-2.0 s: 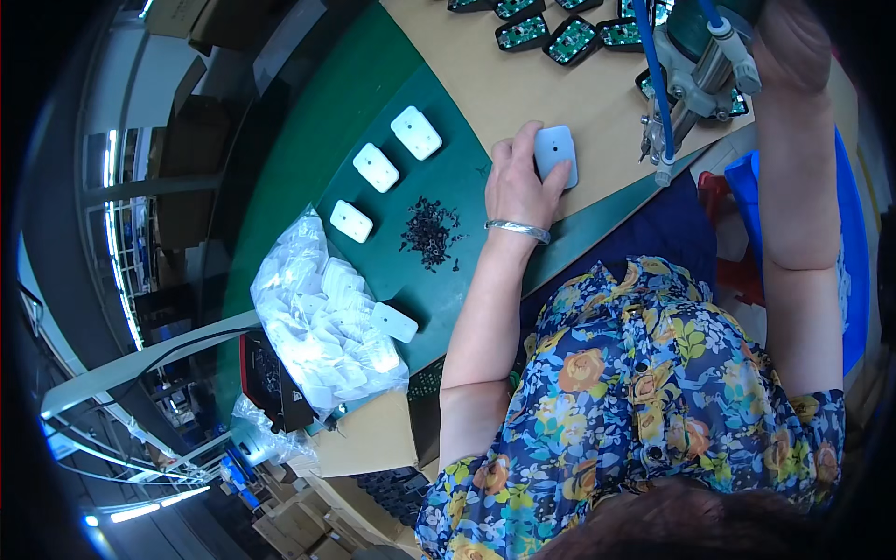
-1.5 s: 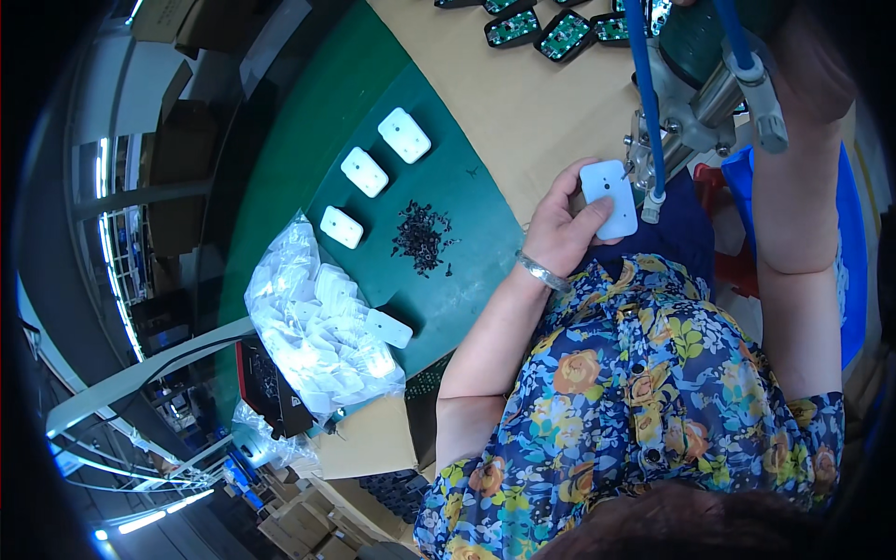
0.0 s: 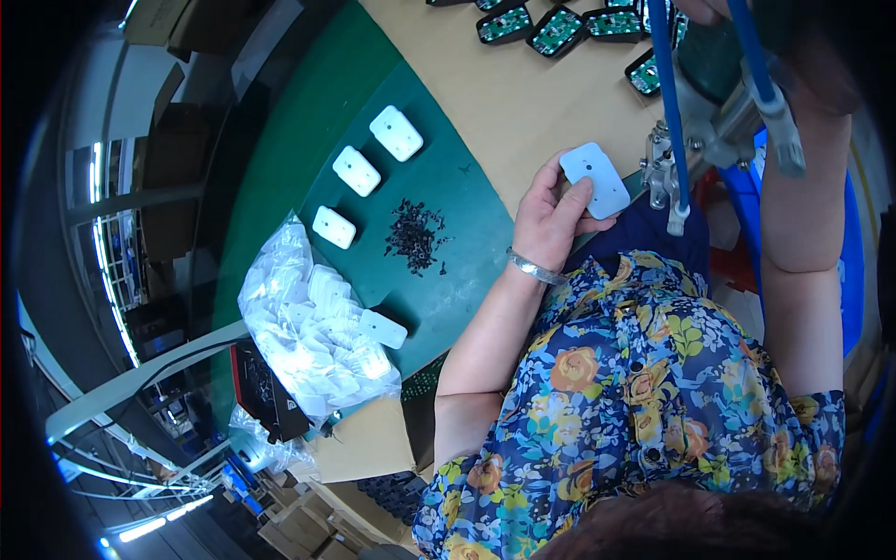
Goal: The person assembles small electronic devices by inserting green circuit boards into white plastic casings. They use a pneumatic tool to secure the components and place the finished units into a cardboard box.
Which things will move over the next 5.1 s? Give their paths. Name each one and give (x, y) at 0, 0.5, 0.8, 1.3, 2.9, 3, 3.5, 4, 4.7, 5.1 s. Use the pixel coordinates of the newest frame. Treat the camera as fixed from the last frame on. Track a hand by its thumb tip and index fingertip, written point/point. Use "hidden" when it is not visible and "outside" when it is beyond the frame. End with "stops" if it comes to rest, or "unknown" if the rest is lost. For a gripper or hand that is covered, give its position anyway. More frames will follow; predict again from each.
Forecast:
green pneumatic screwdriver: (717, 73) (715, 72) (705, 78) (728, 59) (671, 5) outside hidden hidden hidden hidden
black device with white cover: (595, 181) (611, 178) (609, 178) (603, 176) (453, 168) (446, 174) (432, 178) stops
black casing with green circuit board: (647, 73) (647, 73) (647, 73) (647, 73) (647, 73) (647, 73) (647, 73) (710, 43) (778, 174) (820, 206)
white plastic cover: hidden hidden hidden hidden hidden hidden hidden hidden (758, 156) (755, 202)
left hand: (586, 180)/(585, 156) (601, 178)/(603, 153) (603, 177)/(602, 152) (594, 177)/(589, 149) (446, 159)/(425, 146) (436, 166)/(416, 154) (616, 87)/(594, 35) (643, 78)/(613, 23) (735, 220)/(717, 153) (747, 241)/(744, 206)

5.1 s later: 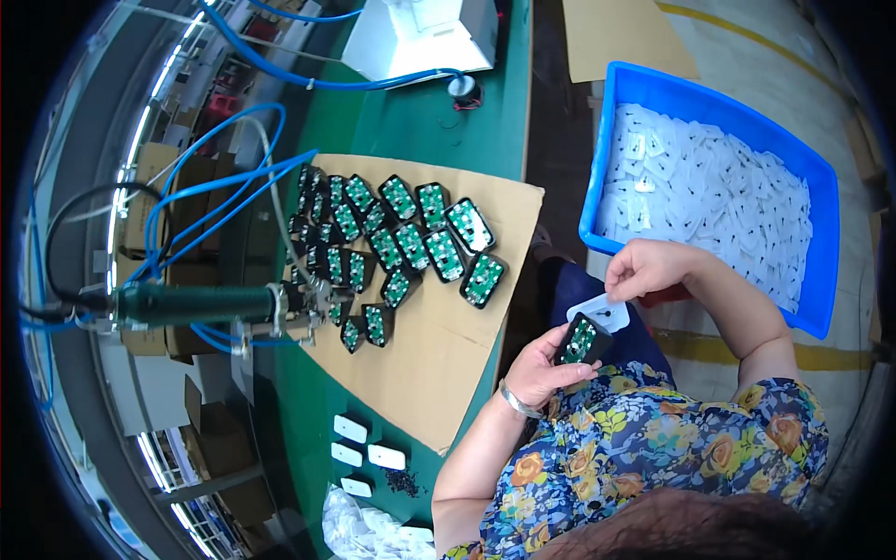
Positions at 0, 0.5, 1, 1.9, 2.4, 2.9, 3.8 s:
black casing with green circuit board: (581, 343) (534, 368) (477, 396) (484, 387) (482, 385) (481, 389) (458, 430)
white plastic cover: (598, 314) (551, 319) (536, 349) hidden hidden hidden (488, 406)
left hand: (586, 372)/(589, 328) (548, 377)/(544, 338) (466, 380)/(478, 352) (522, 378)/(480, 359) (523, 380)/(479, 364) (526, 390)/(475, 371) (489, 411)/(465, 377)
right hand: (612, 300)/(614, 302) (564, 284)/(539, 301) (554, 292)/(518, 325) (529, 311)/(475, 338) (524, 318)/(480, 332) (523, 331)/(486, 331) (495, 407)/(472, 375)

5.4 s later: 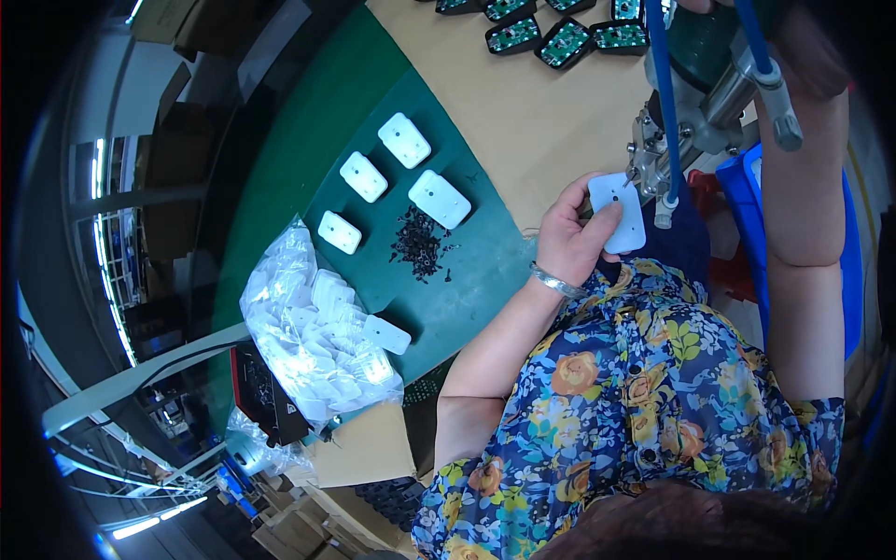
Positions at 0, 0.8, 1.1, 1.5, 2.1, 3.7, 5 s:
green pneumatic screwdriver: hidden (679, 73) (723, 60) (729, 89) (706, 91) (737, 36) hidden
black casing with green circuit board: (615, 214) (616, 207) (589, 198) (605, 188) (599, 183) (537, 210) (503, 142)
white plastic cover: (616, 213) (619, 206) (590, 196) (606, 186) (600, 182) (538, 208) (508, 140)
black casing with green circuit board: (714, 96) (714, 96) (714, 96) (714, 96) (714, 96) (714, 96) (720, 214)
left hand: (614, 207)/(608, 179) (613, 197)/(607, 172) (584, 192)/(579, 168) (596, 180)/(598, 159) (588, 177)/(583, 157) (525, 204)/(512, 174) (688, 166)/(696, 191)

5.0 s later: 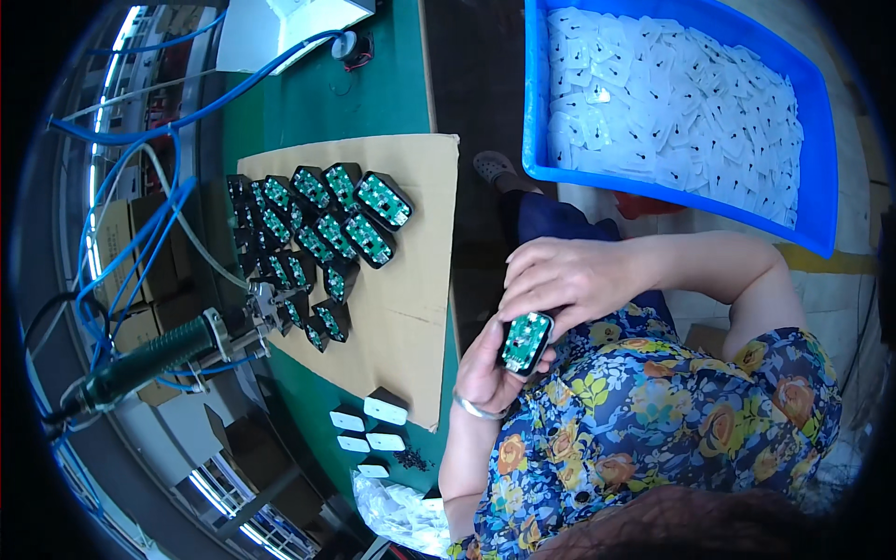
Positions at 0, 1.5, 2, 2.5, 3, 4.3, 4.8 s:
green pneumatic screwdriver: (175, 350) (175, 350) (175, 350) (175, 350) (175, 350) (318, 468) (343, 451)
black casing with green circuit board: (526, 342) (498, 339) (453, 364) (478, 344) (450, 375) (482, 390) (480, 385)
white plastic cover: hidden (525, 285) (502, 306) (487, 332) (471, 356) (491, 377) (488, 373)
left hand: (483, 322)/(523, 303) (477, 326)/(513, 287) (491, 352)/(439, 335) (512, 343)/(465, 325) (483, 369)/(435, 341) (485, 377)/(470, 356) (479, 374)/(469, 350)
right hand: (552, 334)/(512, 308) (533, 261)/(508, 245) (507, 243)/(461, 289) (502, 264)/(452, 299) (477, 348)/(452, 320) (221, 417)/(226, 424) (281, 408)/(274, 390)

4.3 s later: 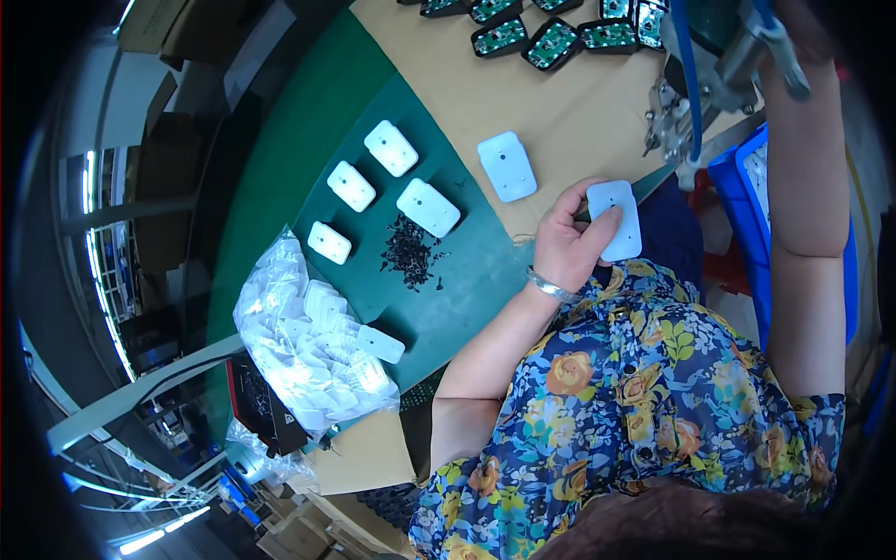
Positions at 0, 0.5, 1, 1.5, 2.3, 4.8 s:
green pneumatic screwdriver: (717, 25) (718, 70) (707, 91) (748, 91) (730, 111) hidden
black casing with green circuit board: (610, 223) (624, 214) (632, 213) (613, 200) (624, 195) (437, 286)
white plastic cover: (613, 221) (627, 213) (633, 212) (616, 199) (627, 193) (437, 286)
left hand: (616, 214)/(605, 185) (627, 203)/(621, 177) (630, 201)/(623, 176) (608, 193)/(605, 171) (616, 186)/(611, 164) (431, 262)/(433, 233)

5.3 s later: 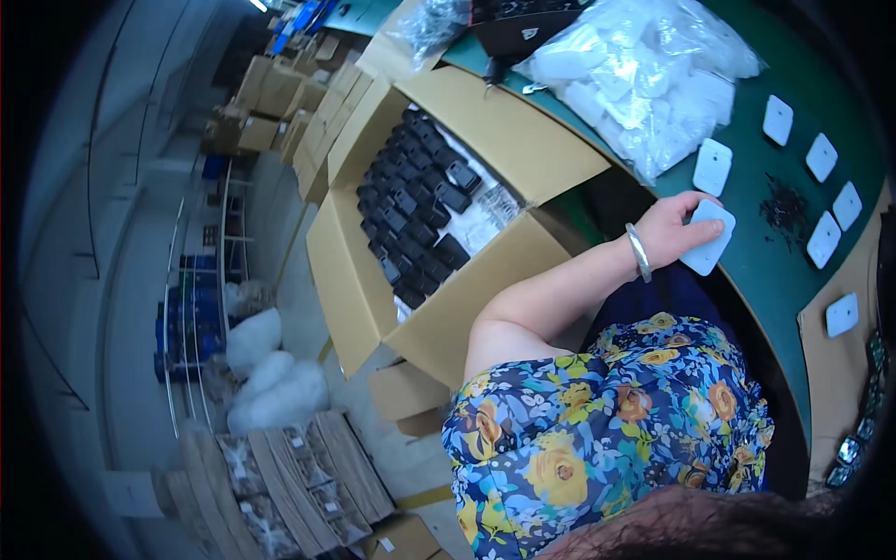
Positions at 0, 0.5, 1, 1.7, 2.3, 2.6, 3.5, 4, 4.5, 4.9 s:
black casing with green circuit board: (841, 315) (841, 315) (837, 266) (636, 99) (600, 55) (579, 94) hidden hidden hidden hidden
white plastic cover: (841, 315) (841, 315) (837, 266) hidden hidden hidden hidden hidden hidden hidden
black casing with green circuit board: (704, 238) (623, 226) (672, 236) (507, 152) (545, 148) (528, 154) hidden hidden hidden hidden
white plastic cover: (707, 237) (620, 225) (672, 236) hidden hidden hidden hidden hidden hidden hidden
black device with white cover: (711, 167) (711, 167) (711, 167) (711, 167) (711, 167) (711, 167) (711, 167) hidden (807, 166) hidden
left hand: (716, 224)/(718, 204) (612, 196)/(634, 191) (670, 208)/(681, 192) (503, 137)/(497, 132) (565, 145)/(548, 134) (558, 146)/(541, 123) (613, 136)/(637, 126) unknown

